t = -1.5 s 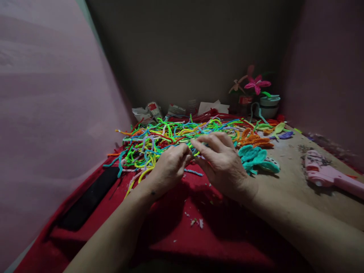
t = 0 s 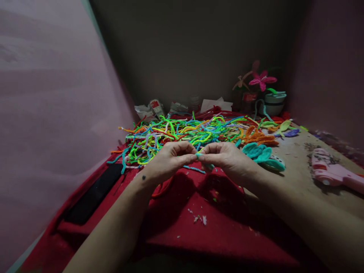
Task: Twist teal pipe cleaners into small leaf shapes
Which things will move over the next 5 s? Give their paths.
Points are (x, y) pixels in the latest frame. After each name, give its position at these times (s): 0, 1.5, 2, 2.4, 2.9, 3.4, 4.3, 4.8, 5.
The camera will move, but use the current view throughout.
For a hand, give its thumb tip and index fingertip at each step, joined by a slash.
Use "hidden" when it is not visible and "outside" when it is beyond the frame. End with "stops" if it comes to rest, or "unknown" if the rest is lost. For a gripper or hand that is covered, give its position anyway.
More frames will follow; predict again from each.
teal pipe cleaner: (198, 155) (198, 148) (197, 150) (194, 158) (200, 146) (197, 146) (197, 149) stops
left hand: (199, 157)/(198, 160) (197, 153)/(196, 155) (199, 155)/(194, 154) (197, 152)/(195, 141) (203, 151)/(205, 154) (201, 148)/(200, 148) (202, 145)/(194, 147) (201, 145)/(193, 151) (201, 145)/(194, 151)
right hand: (199, 159)/(203, 164) (205, 156)/(198, 158) (205, 156)/(203, 162) (202, 159)/(205, 160) (203, 149)/(206, 152) (199, 156)/(204, 161) (197, 159)/(205, 167) (201, 157)/(202, 161) (199, 160)/(203, 163)

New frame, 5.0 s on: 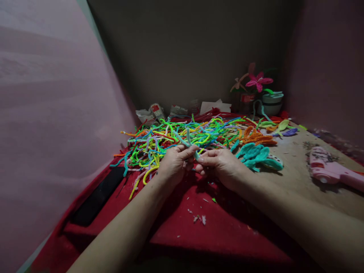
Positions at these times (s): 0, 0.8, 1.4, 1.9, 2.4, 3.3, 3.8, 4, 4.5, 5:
left hand: (199, 146)/(193, 152) (199, 149)/(196, 154) (198, 147)/(194, 148) (201, 147)/(198, 149) (200, 147)/(196, 149) (200, 147)/(194, 152) (195, 145)/(188, 151) (200, 149)/(193, 152) (199, 152)/(193, 153) (198, 154)/(193, 154)
right hand: (197, 161)/(201, 164) (199, 158)/(203, 158) (200, 154)/(199, 154) (199, 155)/(201, 158) (199, 151)/(200, 156) (197, 159)/(206, 160) (196, 163)/(198, 157) (197, 159)/(201, 167) (198, 160)/(199, 167) (198, 161)/(200, 170)

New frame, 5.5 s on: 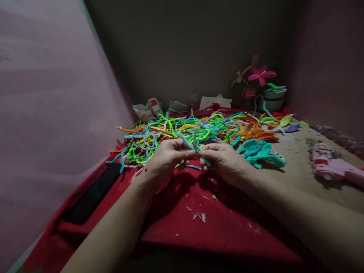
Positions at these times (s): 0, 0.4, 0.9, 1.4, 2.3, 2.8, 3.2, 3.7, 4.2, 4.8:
teal pipe cleaner: (196, 151) (193, 148) (190, 155) (193, 148) (192, 149) (194, 154) (196, 158) (196, 161) (199, 161) (198, 155)
left hand: (198, 153)/(197, 154) (198, 153)/(203, 153) (196, 160)/(187, 167) (195, 151)/(195, 148) (195, 156)/(194, 158) (194, 157)/(196, 162) (196, 156)/(193, 160) (193, 154)/(193, 156) (197, 154)/(196, 153) (197, 152)/(194, 155)
right hand: (199, 155)/(202, 159) (202, 157)/(205, 161) (199, 164)/(199, 170) (199, 150)/(201, 159) (197, 158)/(195, 162) (196, 159)/(185, 149) (199, 156)/(198, 165) (193, 166)/(197, 173) (193, 158)/(197, 166) (197, 155)/(201, 163)

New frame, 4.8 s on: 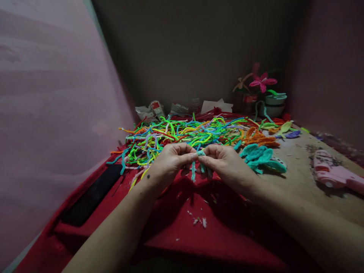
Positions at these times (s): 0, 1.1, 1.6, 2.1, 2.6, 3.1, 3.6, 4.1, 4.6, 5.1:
teal pipe cleaner: (201, 159) (201, 155) (199, 156) (197, 156) (203, 154) (204, 153) (205, 153) (207, 153) (207, 151) (200, 144)
left hand: (200, 156)/(196, 158) (199, 155)/(196, 160) (201, 162)/(198, 167) (198, 164)/(198, 166) (201, 159)/(197, 162) (206, 154)/(200, 158) (211, 163)/(201, 162) (213, 169)/(205, 158) (207, 163)/(207, 163) (200, 151)/(199, 154)
right hand: (200, 158)/(204, 166) (202, 165)/(203, 163) (196, 162)/(203, 163) (196, 161)/(201, 161) (203, 156)/(207, 158) (206, 158)/(210, 160) (205, 158)/(209, 160) (206, 149)/(210, 154) (207, 146)/(209, 150) (203, 152)/(207, 156)

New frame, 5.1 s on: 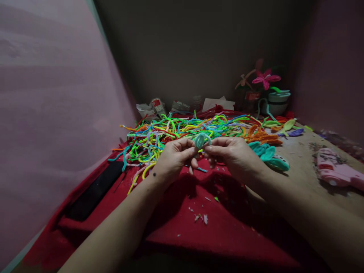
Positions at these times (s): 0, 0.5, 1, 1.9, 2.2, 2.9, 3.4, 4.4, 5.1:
teal pipe cleaner: (202, 141) (203, 143) (203, 144) (202, 147) (203, 146) (206, 151) (206, 151) (208, 153) (207, 147)
left hand: (202, 148)/(200, 151) (206, 153)/(203, 154) (201, 156)/(202, 153) (207, 155)/(202, 154) (207, 155)/(204, 150) (213, 160)/(210, 160) (207, 162)/(209, 165) (209, 162)/(207, 163) (208, 156)/(206, 157)
right hand: (205, 149)/(208, 153) (204, 146)/(207, 152) (209, 150)/(206, 157) (210, 153)/(208, 161) (208, 149)/(213, 161) (205, 147)/(206, 153) (207, 148)/(207, 153) (208, 145)/(211, 153) (209, 155)/(210, 153)

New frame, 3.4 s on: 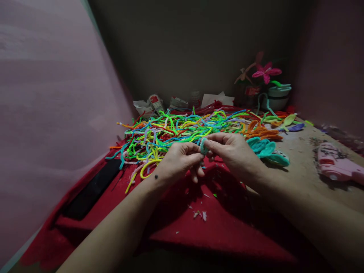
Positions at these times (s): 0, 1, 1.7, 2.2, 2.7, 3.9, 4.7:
left hand: (206, 158)/(208, 162) (207, 158)/(205, 159) (206, 153)/(204, 154) (207, 154)/(206, 154) (208, 153)/(206, 152) (208, 150)/(202, 150) (206, 151)/(203, 156)
right hand: (205, 144)/(205, 149) (206, 141)/(209, 149) (207, 151)/(208, 149) (210, 152)/(207, 147) (209, 154)/(209, 143) (207, 153)/(209, 151) (205, 149)/(208, 149)

